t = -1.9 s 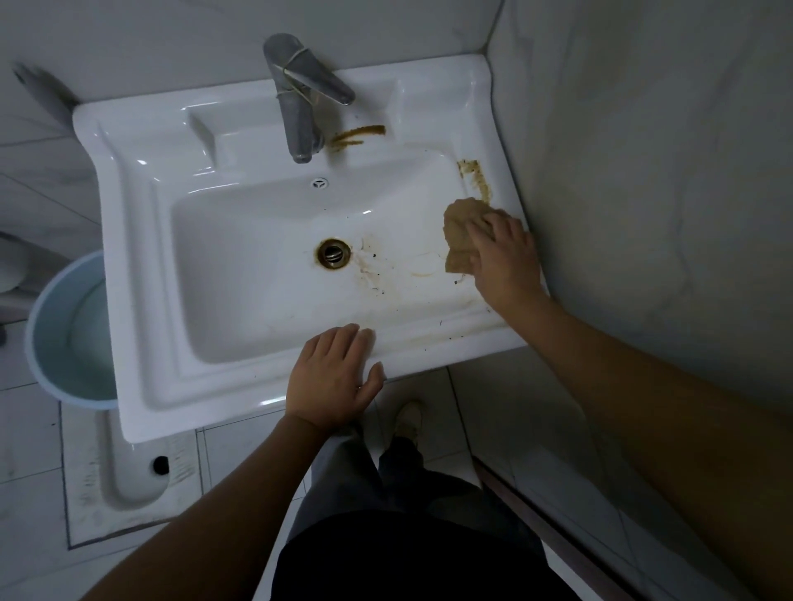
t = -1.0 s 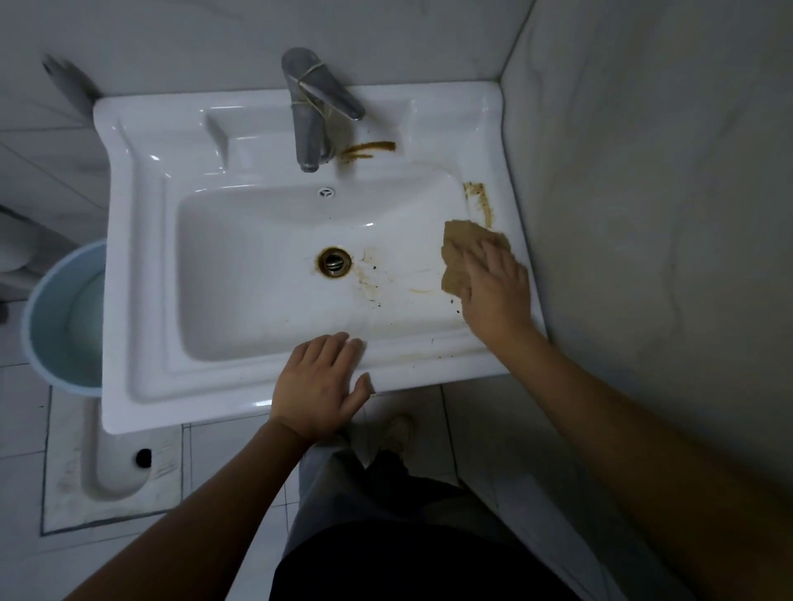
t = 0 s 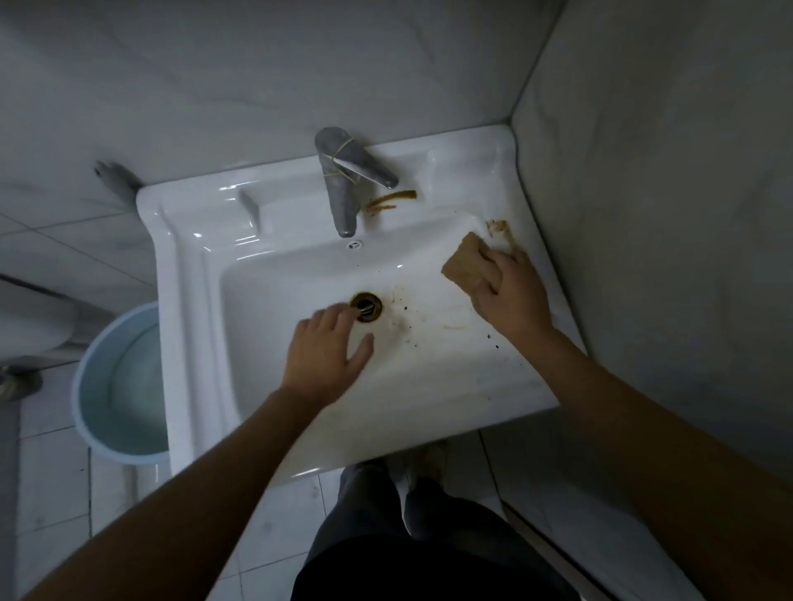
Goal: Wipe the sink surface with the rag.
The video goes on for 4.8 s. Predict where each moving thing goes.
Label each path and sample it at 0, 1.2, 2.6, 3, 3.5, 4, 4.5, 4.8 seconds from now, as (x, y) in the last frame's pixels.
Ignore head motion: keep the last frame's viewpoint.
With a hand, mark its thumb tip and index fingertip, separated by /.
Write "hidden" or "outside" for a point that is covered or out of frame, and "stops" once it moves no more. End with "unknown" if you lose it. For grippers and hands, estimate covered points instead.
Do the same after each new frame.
brown rag: (470, 264) (386, 204) (381, 199) (413, 195) (387, 199) (415, 192) (412, 198) (394, 195)
left hand: (368, 335)/(354, 317) (319, 233)/(307, 221) (332, 256)/(312, 224) stops
right hand: (478, 281)/(485, 252) (400, 228)/(397, 199) (387, 222)/(387, 198) (423, 218)/(419, 192) (399, 223)/(393, 198) (428, 224)/(420, 191) (417, 229)/(414, 194) (396, 222)/(396, 192)

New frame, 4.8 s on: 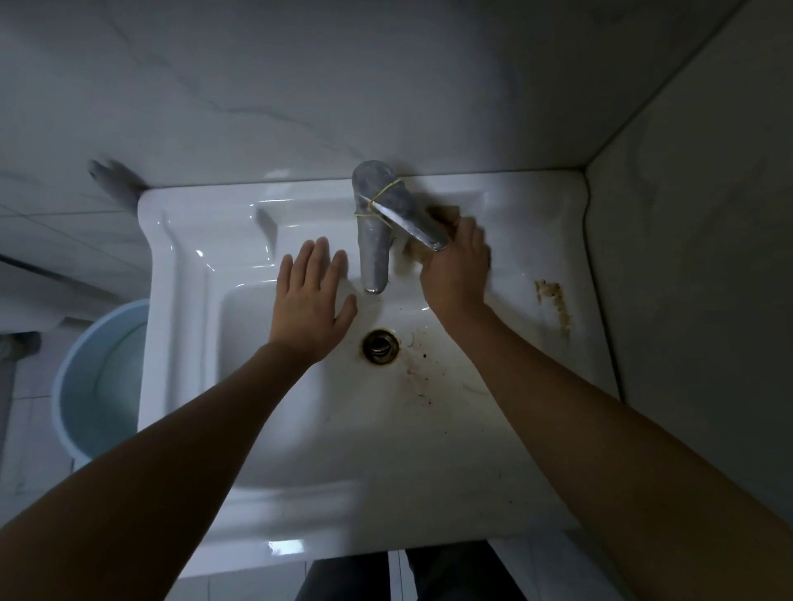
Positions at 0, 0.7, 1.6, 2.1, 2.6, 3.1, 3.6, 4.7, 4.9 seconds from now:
brown rag: (434, 235) (534, 272) (530, 285) (524, 277) (546, 369) (482, 470) (492, 459) (523, 457) (519, 459)
left hand: (350, 296)/(336, 254) (382, 388)/(369, 356) (389, 514)/(382, 471) (388, 511)/(379, 473) (387, 513)/(379, 476) (386, 518)/(379, 484) (299, 531)/(293, 495) (266, 533)/(266, 496) (267, 534)/(265, 499)
right hand: (432, 266)/(437, 232) (557, 320)/(545, 287) (538, 327)/(541, 298) (538, 323)/(536, 288) (548, 413)/(557, 373) (487, 494)/(496, 490) (509, 477)/(523, 458) (540, 479)/(543, 459) (538, 489)/(542, 471)

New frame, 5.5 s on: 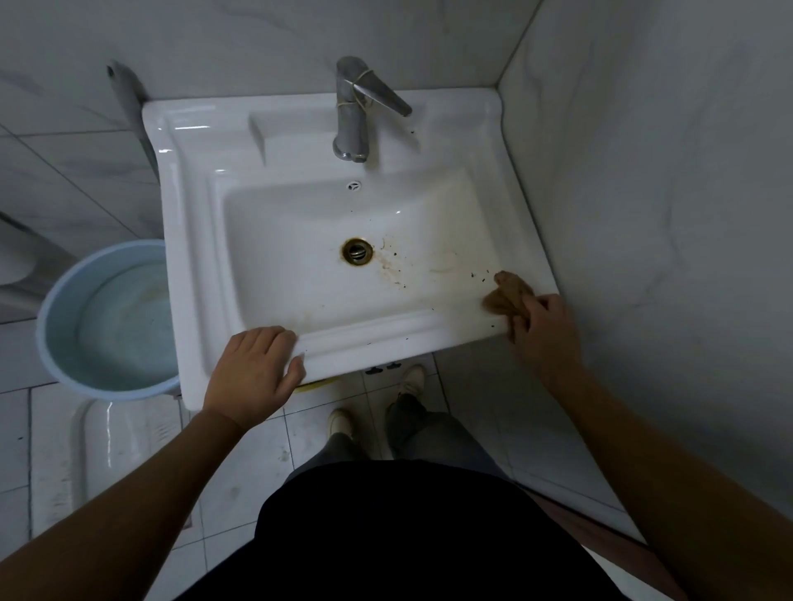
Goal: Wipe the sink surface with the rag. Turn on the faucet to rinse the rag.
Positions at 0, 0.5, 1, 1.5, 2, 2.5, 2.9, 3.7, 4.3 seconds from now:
brown rag: (508, 295) (447, 305) (318, 306) (404, 294) (414, 274) (401, 233) (420, 241) (427, 224) (423, 215)
left hand: (298, 359)/(288, 346) (298, 358)/(288, 345) (298, 356)/(289, 346) (298, 356)/(288, 342) (328, 323)/(316, 316) (314, 274)/(310, 277) (354, 116)/(340, 107) (393, 97)/(368, 78) (382, 93)/(365, 66)
right hand: (520, 315)/(525, 300) (451, 326)/(456, 311) (332, 314)/(335, 317) (404, 287)/(402, 288) (413, 265)/(407, 267) (401, 226)/(396, 226) (422, 234)/(420, 234) (430, 217)/(424, 216) (423, 208)/(419, 211)

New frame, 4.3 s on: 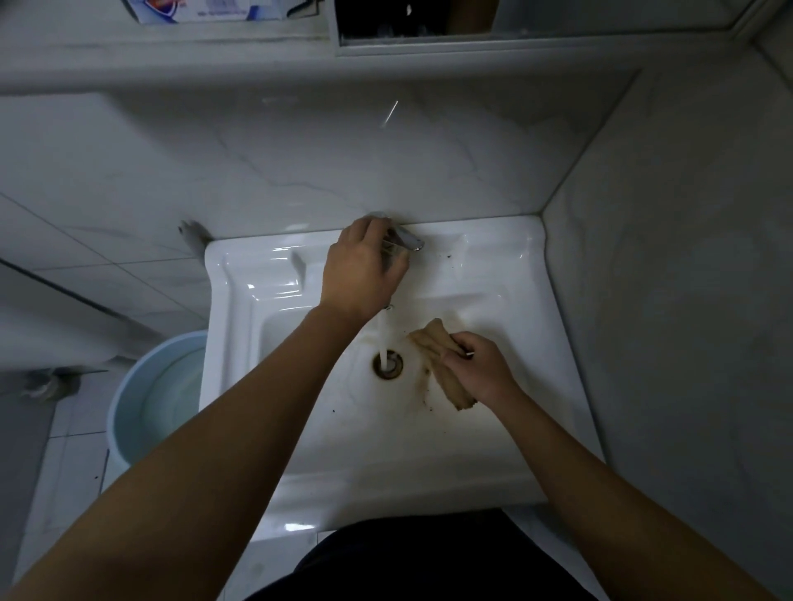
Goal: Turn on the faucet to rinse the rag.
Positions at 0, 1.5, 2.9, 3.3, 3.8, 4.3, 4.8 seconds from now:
brown rag: (444, 359) (387, 359) (372, 353) (379, 331) (399, 340) (405, 338) (396, 342)
left hand: (401, 254)/(389, 227) (374, 341)/(370, 335) (354, 332)/(346, 339) (346, 324)/(336, 332) (375, 330)/(385, 334) (376, 342)/(391, 343) (360, 334)/(362, 349)
right hand: (444, 353)/(441, 353) (399, 332)/(400, 329) (398, 336)/(413, 342) (396, 309)/(383, 310) (411, 313)/(401, 314) (404, 323)/(400, 328) (436, 325)/(426, 313)

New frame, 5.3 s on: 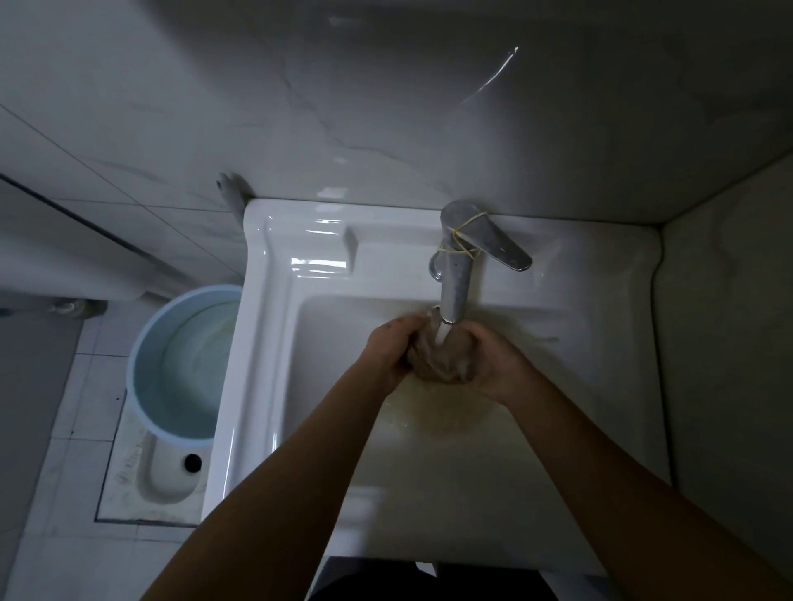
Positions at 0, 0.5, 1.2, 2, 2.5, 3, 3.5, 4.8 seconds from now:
brown rag: (441, 351) (435, 372) (433, 349) (445, 350) (433, 354) (434, 377) (428, 350) (405, 372)
left hand: (426, 324)/(433, 329) (426, 346)/(431, 353) (409, 315)/(419, 322) (421, 350)/(433, 343) (417, 318)/(439, 337) (420, 372)/(438, 359) (404, 322)/(420, 337) (402, 331)/(410, 341)
right hand: (453, 324)/(436, 331) (446, 340)/(431, 356) (445, 335)/(437, 343) (460, 345)/(466, 345) (438, 355)/(427, 336) (431, 347)/(431, 349) (442, 337)/(433, 324) (512, 272)/(501, 282)

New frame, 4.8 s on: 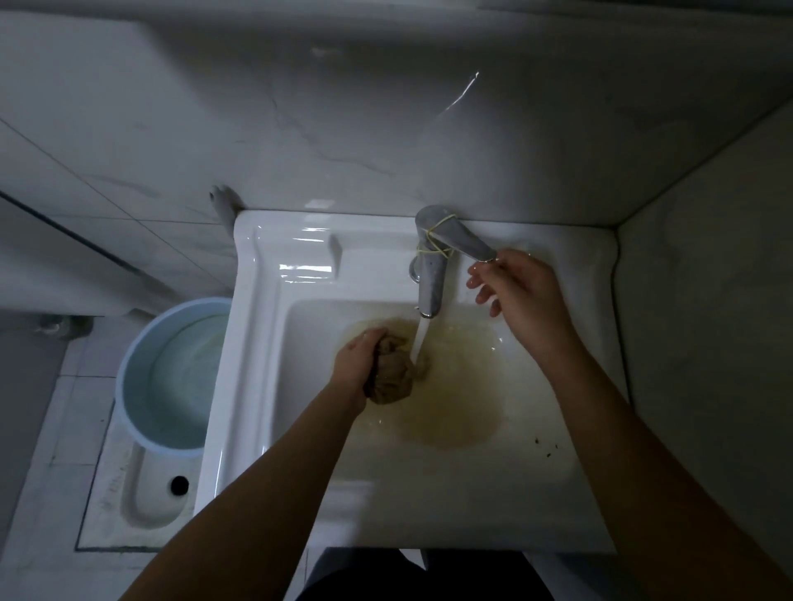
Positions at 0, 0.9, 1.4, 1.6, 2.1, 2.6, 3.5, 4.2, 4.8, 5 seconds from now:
brown rag: (389, 369) (413, 385) (425, 359) (416, 368) (442, 381) (413, 374) (413, 383) (410, 380) (422, 410) (417, 416)
chrome faucet lever handle: (460, 237) (465, 252) stops
left hand: (386, 329)/(393, 340) (399, 337)/(425, 356) (420, 391)/(411, 343) (407, 406)/(401, 375) (410, 377)/(425, 342) (404, 378)/(391, 377) (393, 381)/(392, 375) (404, 384)/(389, 391) (398, 387)/(414, 409) (391, 391)/(410, 404)
right hand: (481, 267)/(472, 276) (426, 356)/(391, 378) (419, 368)/(409, 355) (406, 397)/(410, 361) (420, 391)/(426, 391) (412, 383)/(430, 384) (413, 399)/(435, 400) (420, 383)/(432, 383) (402, 437)/(406, 407) (406, 443)/(410, 422)

